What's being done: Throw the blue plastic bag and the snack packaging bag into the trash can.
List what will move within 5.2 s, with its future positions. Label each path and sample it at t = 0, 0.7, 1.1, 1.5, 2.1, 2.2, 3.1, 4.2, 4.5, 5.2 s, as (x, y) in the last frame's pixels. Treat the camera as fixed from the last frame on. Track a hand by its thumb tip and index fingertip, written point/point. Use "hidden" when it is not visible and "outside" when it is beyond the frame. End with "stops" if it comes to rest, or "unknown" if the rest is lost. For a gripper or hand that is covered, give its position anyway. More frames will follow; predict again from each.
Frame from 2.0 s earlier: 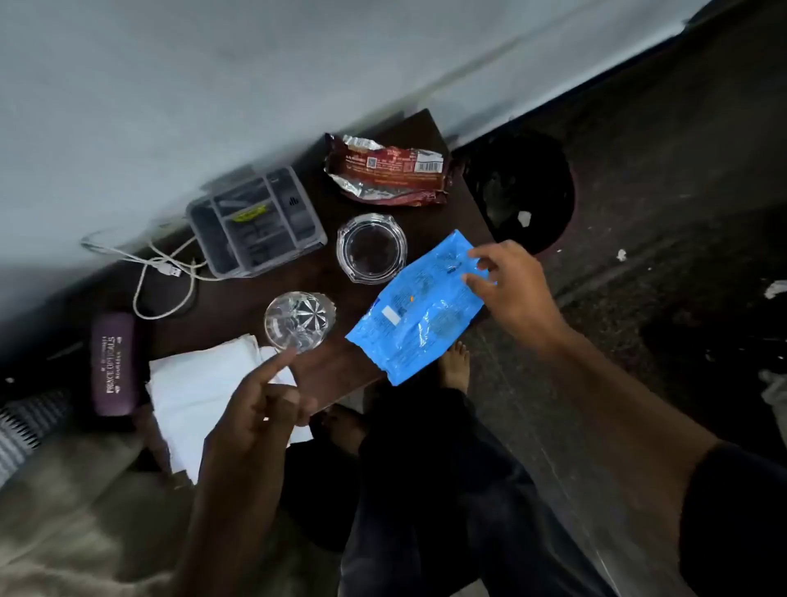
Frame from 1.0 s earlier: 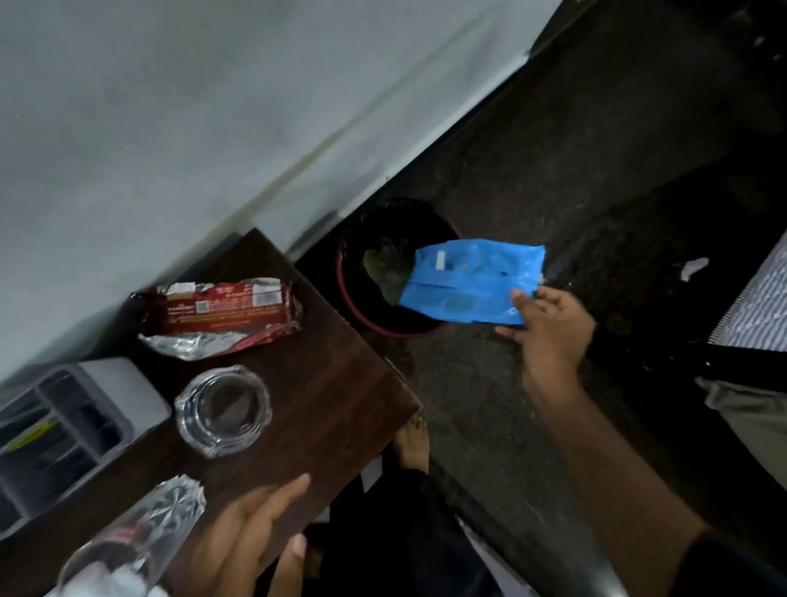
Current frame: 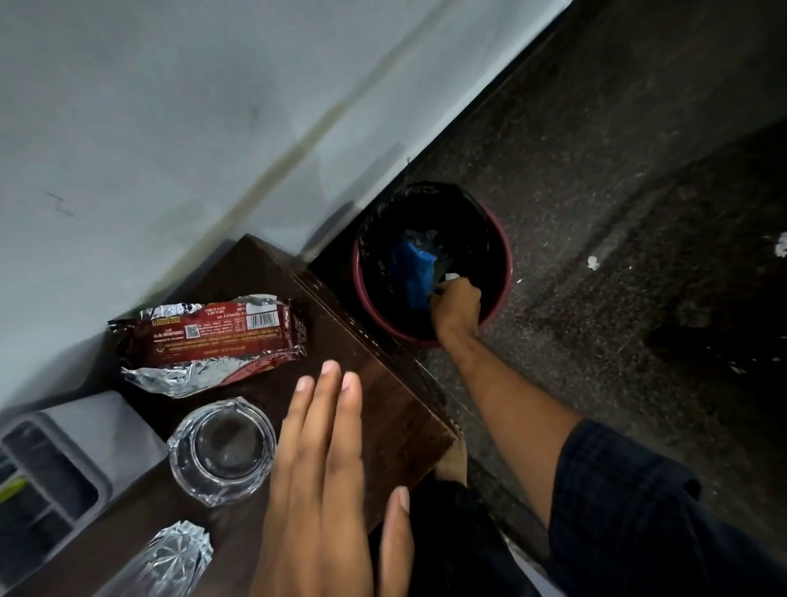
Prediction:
red foil snack wrapper: (211, 343) (211, 343) (190, 338) (205, 337) (456, 288) (458, 279) (486, 244) (426, 268) (441, 271) hidden
left hand: (405, 483)/(355, 382) (250, 513)/(214, 427) (220, 554)/(169, 475) (224, 560)/(183, 480) (390, 419)/(365, 343) (413, 403)/(392, 327) (451, 370)/(436, 301) (445, 351)/(428, 290) (439, 361)/(423, 298) (399, 405)/(377, 339)
right hand: (439, 294)/(440, 290) (242, 373)/(242, 309) (222, 328)/(259, 287) (252, 337)/(267, 304) (497, 293)/(502, 285) (497, 289)/(503, 276) (540, 258)/(545, 228) (450, 276)/(441, 276) (455, 284)/(445, 279) (421, 274)/(412, 266)

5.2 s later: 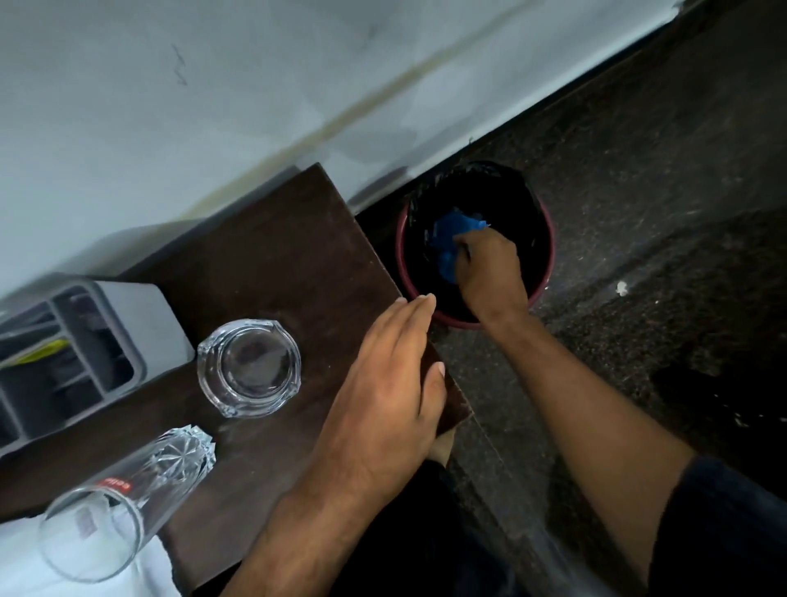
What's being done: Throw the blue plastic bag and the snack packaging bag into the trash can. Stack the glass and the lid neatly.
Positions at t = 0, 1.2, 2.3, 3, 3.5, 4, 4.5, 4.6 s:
round glass lid: (248, 368) (248, 368) (248, 368) (248, 368) (242, 365) (258, 280) (254, 259) (257, 265)
gray compartment storage box: (74, 354) (74, 354) (30, 378) stops
left hand: (438, 359)/(431, 291) outside outside outside (42, 504)/(27, 402) (169, 387)/(114, 286) (217, 353)/(152, 259) (216, 355)/(142, 260)
right hand: (469, 249)/(461, 240) outside (91, 357)/(64, 308) (119, 340)/(125, 276) (232, 428)/(226, 309) (242, 335)/(260, 218) (237, 303)/(260, 196) (241, 315)/(262, 205)

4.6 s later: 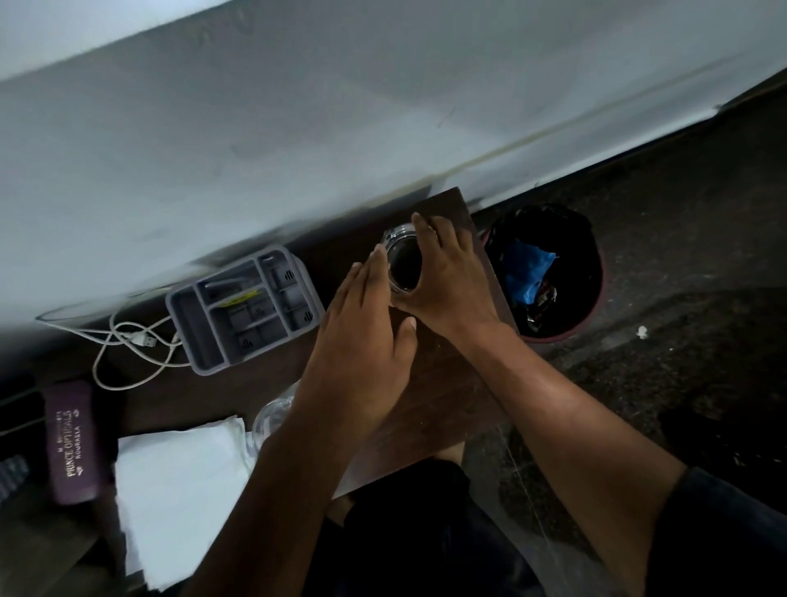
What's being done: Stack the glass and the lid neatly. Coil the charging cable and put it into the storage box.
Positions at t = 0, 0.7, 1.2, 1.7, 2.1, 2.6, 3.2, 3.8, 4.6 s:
tall drinking glass: (271, 418) (271, 418) (317, 411) (424, 276) (422, 246) stops
left hand: (414, 314)/(377, 238) (240, 470)/(223, 411) (308, 437)/(281, 384) (417, 312)/(390, 252) (416, 274)/(389, 221) (384, 274)/(366, 240) (377, 274)/(398, 268) (290, 341)/(326, 324) (207, 367)/(203, 348)
right hand: (386, 294)/(420, 213) (277, 509)/(262, 385) (302, 443)/(309, 356) (409, 314)/(424, 227) (407, 283)/(421, 206) (429, 304)/(427, 207) (447, 249)/(444, 245) (409, 344)/(410, 364) (325, 298)/(322, 267)

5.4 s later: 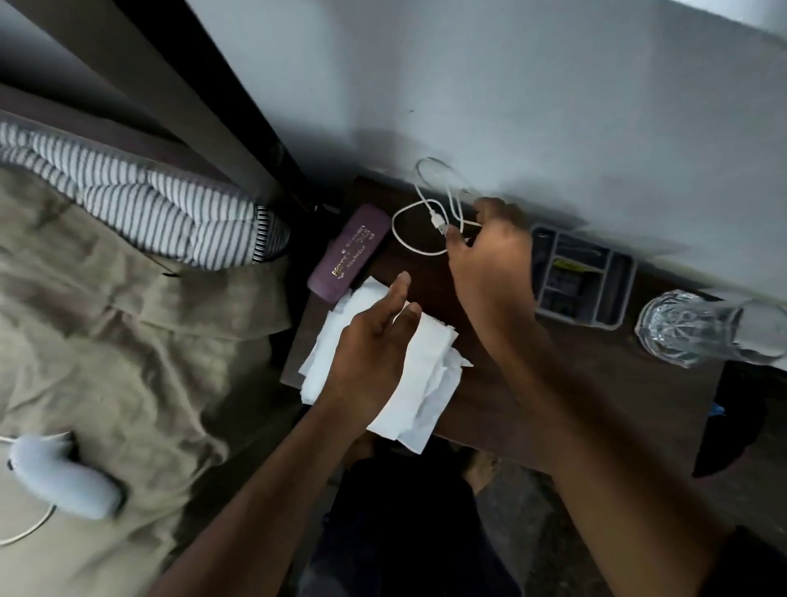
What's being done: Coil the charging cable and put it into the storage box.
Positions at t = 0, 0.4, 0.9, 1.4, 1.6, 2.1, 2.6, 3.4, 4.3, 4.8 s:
white charging cable: (437, 217) (433, 222) (437, 215) (568, 274) (676, 314) (653, 399) (630, 412) (619, 443) (667, 443) (644, 395)
left hand: (411, 305)/(407, 275) (425, 350)/(428, 290) (420, 329)/(421, 270) (514, 264)/(492, 216) (602, 306)/(611, 333) (690, 428)/(711, 491) (638, 324)/(638, 299) (661, 351)/(667, 388) (666, 392)/(660, 453) (716, 338)/(786, 376)
right hand: (451, 224)/(475, 203) (469, 223)/(462, 227) (448, 216)/(450, 218) (674, 301)/(664, 278) outside (668, 451)/(678, 387) (588, 467)/(567, 459) (626, 491)/(626, 497) (677, 473)/(696, 463) (639, 368)/(628, 387)

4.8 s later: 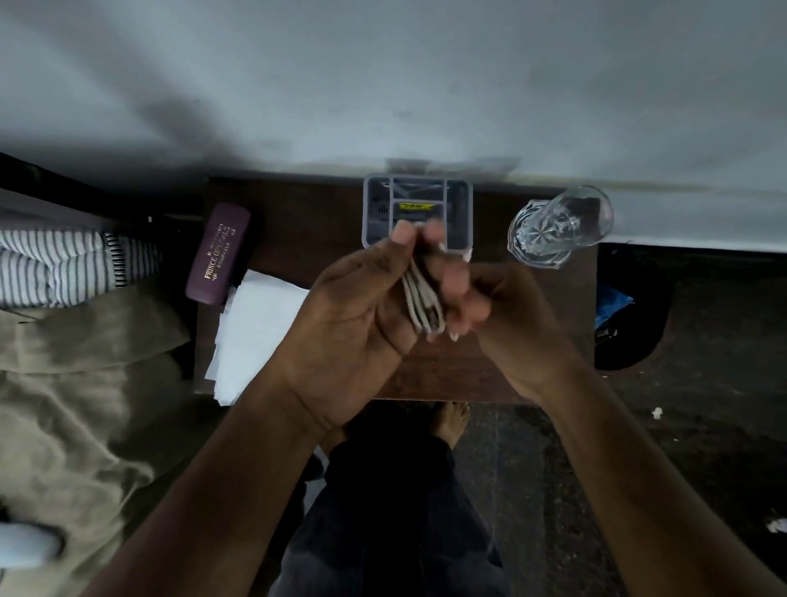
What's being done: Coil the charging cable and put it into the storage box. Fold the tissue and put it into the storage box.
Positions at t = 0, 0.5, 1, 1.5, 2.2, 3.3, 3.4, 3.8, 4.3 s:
white charging cable: (422, 299) (399, 279) (408, 259) (395, 269) (392, 269) (389, 206) stops
left hand: (413, 229)/(458, 244) (401, 274)/(406, 305) (365, 212)/(384, 272) (350, 228)/(386, 283) (372, 267)/(394, 276) (360, 229)/(372, 211) (356, 236)/(368, 218) (360, 241)/(360, 222) (258, 364)/(258, 347)
right hand: (431, 278)/(416, 297) (417, 309)/(410, 286) (432, 259)/(394, 281) (426, 260)/(393, 268) (418, 260)/(405, 255) (395, 196)/(407, 208) (385, 196)/(394, 204) (396, 183)/(395, 183) (315, 332)/(313, 330)

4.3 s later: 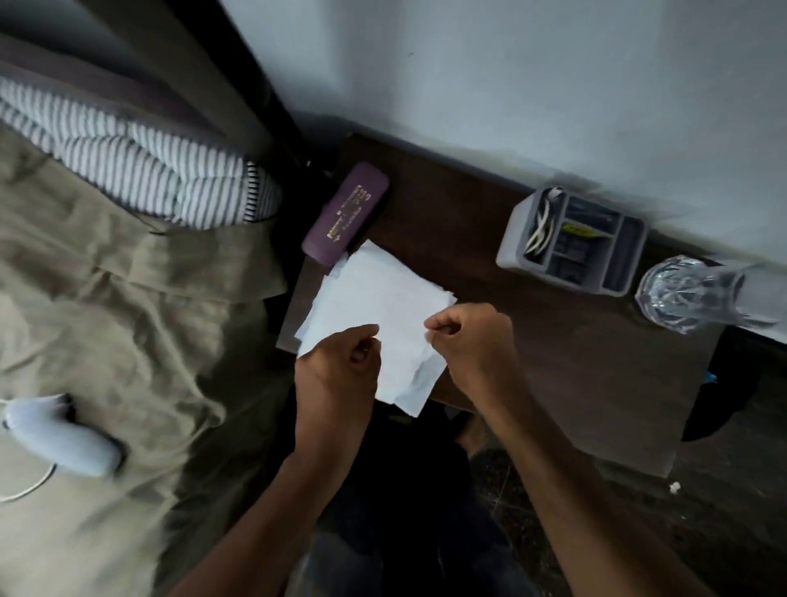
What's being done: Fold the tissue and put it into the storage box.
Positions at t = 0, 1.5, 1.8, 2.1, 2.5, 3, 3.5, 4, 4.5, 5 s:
stack of white tissues: (375, 322) (485, 334) (527, 325) (535, 336) (555, 333) (539, 324) (550, 338) (545, 356) (538, 358) (547, 353)
left hand: (371, 345)/(374, 327) (464, 342)/(461, 298) (492, 338)/(496, 289) (505, 362)/(513, 303) (547, 327)/(529, 292) (514, 330)/(516, 309) (513, 349)/(495, 324) (536, 347)/(524, 319) (539, 363)/(543, 334) (549, 356)/(543, 329)
right hand: (430, 328)/(426, 325) (503, 357)/(508, 327) (543, 352)/(562, 324) (551, 357)/(567, 330) (583, 353)/(592, 322) (601, 354)/(580, 325) (563, 359)/(559, 336) (567, 370)/(555, 345) (542, 376)/(539, 339) (556, 371)/(553, 330)

